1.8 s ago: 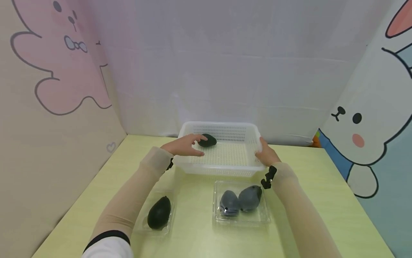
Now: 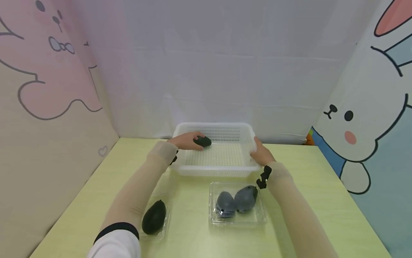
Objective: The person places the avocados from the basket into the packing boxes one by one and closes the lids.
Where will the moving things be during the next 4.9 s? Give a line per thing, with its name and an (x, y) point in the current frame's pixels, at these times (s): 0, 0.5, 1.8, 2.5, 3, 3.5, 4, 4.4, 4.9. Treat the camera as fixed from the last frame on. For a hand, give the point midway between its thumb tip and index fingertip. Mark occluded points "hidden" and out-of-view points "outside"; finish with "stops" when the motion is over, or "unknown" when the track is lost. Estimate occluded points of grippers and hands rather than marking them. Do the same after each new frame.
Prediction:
dark green avocado: (203, 142) (203, 141) (202, 142) (202, 141) (202, 141) (202, 142) (204, 146) stops

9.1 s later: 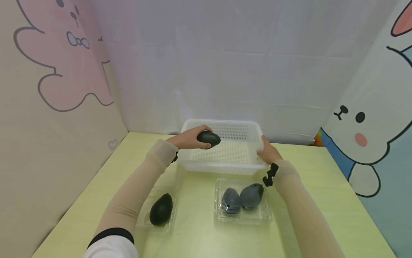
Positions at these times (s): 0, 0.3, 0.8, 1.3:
dark green avocado: hidden (207, 138) (203, 138) (198, 137)

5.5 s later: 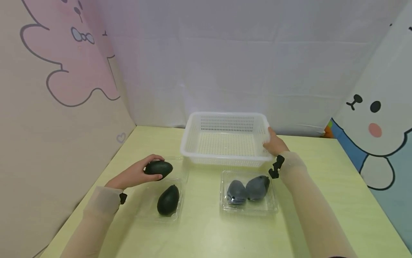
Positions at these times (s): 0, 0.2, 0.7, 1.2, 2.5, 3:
dark green avocado: (158, 169) (158, 173) (159, 176) (157, 180) (159, 191) (160, 191)
left hand: (162, 170) (162, 173) (162, 177) (161, 182) (162, 191) (162, 190)

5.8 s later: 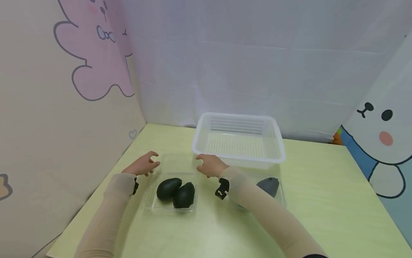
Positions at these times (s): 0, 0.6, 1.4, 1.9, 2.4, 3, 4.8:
left hand: (158, 159) (160, 165) (154, 165) (150, 161) (147, 166) (142, 162) (157, 174)
right hand: (195, 163) (194, 169) (191, 167) (190, 165) (189, 167) (196, 159) (207, 172)

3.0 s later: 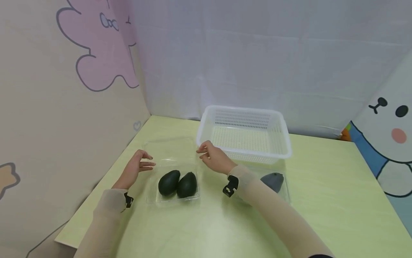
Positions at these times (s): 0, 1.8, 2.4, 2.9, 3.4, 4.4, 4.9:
clear plastic clamshell box: (173, 176) (185, 180) (189, 176) stops
left hand: (146, 155) (160, 167) (165, 172) (165, 174) stops
right hand: (200, 153) (211, 166) (210, 170) stops

